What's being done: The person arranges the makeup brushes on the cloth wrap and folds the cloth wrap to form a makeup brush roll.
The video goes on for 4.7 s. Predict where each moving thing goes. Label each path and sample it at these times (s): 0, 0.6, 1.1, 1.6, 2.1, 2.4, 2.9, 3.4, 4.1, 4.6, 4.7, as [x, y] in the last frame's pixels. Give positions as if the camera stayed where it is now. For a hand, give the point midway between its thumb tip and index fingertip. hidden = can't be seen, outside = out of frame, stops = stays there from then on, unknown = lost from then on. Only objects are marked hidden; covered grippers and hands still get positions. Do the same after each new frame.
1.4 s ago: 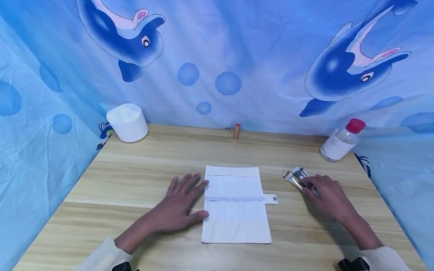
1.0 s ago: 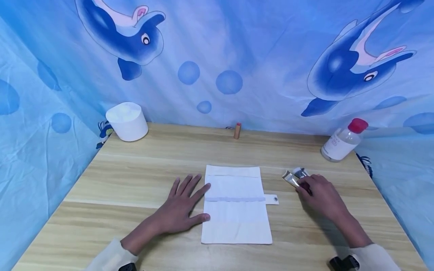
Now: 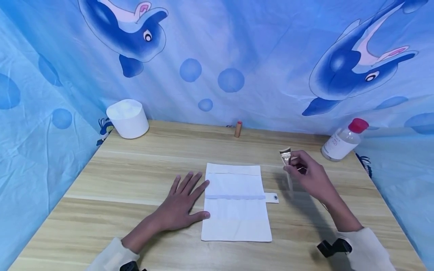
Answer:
metal eyelash curler: [288, 167] [257, 165] [239, 163] [224, 164] [218, 169] [217, 171] [215, 184] [214, 192] [214, 196] [213, 202] [213, 203]
right hand: [285, 163] [255, 158] [238, 155] [224, 157] [217, 162] [215, 165] [212, 170] [211, 178] [210, 179] [210, 187] [210, 189]

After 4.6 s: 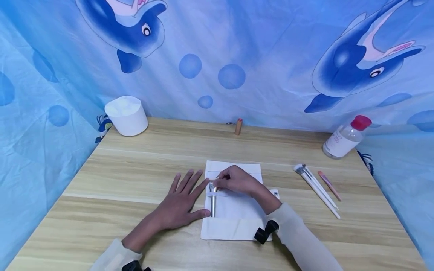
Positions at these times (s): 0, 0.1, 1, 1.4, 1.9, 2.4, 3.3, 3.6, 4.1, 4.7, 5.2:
large white fluffy makeup brush: [317, 190] [317, 190] [317, 190] [317, 190] [313, 190] [306, 189] [262, 164] [249, 162] [236, 161] [233, 165] [228, 180]
right hand: [211, 186] [211, 187] [280, 163] [306, 178] [307, 184] [299, 181] [258, 152] [246, 151] [235, 152] [231, 156] [225, 168]

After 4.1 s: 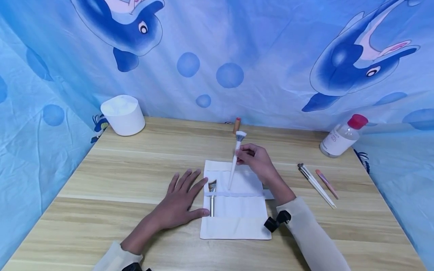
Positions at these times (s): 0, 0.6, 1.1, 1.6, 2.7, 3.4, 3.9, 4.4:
large white fluffy makeup brush: [235, 160] [231, 164] [226, 180] [227, 180] [226, 197] stops
right hand: [233, 152] [230, 155] [223, 167] [225, 162] [223, 180] [223, 178] [264, 162] [308, 173]

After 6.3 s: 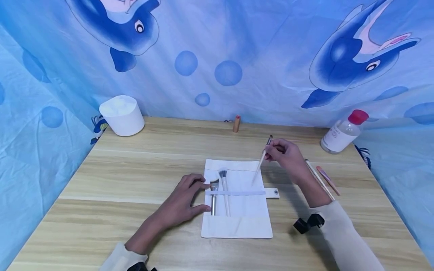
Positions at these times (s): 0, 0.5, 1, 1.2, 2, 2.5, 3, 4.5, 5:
thin makeup brush with dark tip: [262, 160] [244, 166] [238, 178] [237, 182] [237, 188] [237, 193] [237, 201] stops
right hand: [264, 148] [244, 155] [235, 164] [233, 167] [233, 171] [233, 171] [232, 181] [302, 164] [303, 170]

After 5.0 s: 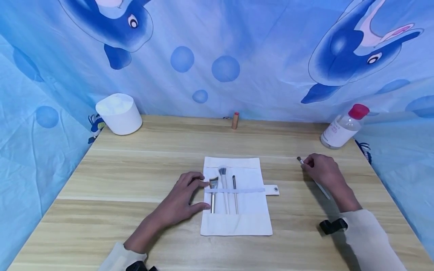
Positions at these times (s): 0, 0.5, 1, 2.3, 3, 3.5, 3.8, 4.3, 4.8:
slim white eyeshadow brush: [314, 178] [311, 177] [298, 166] [262, 157] [247, 163] [245, 172] [244, 177] [245, 175] [244, 182]
right hand: [302, 167] [300, 166] [293, 153] [261, 142] [246, 150] [242, 159] stops

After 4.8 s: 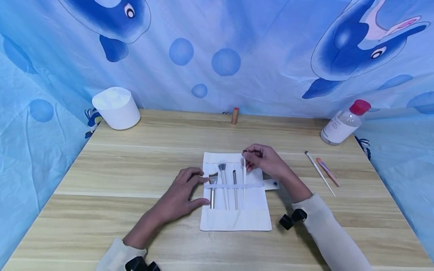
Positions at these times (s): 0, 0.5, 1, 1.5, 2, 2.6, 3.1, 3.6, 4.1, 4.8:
slim white eyeshadow brush: [244, 178] [244, 186] [245, 191] stops
slim white makeup brush with small tip: [320, 174] [320, 174] [320, 174] [320, 174] [320, 174] [318, 172] [317, 170] [317, 170] [313, 171] [303, 161]
right hand: [240, 156] [240, 164] [241, 170] [242, 174] [253, 158] [300, 153] [310, 159] [311, 160] [307, 163] [297, 144]

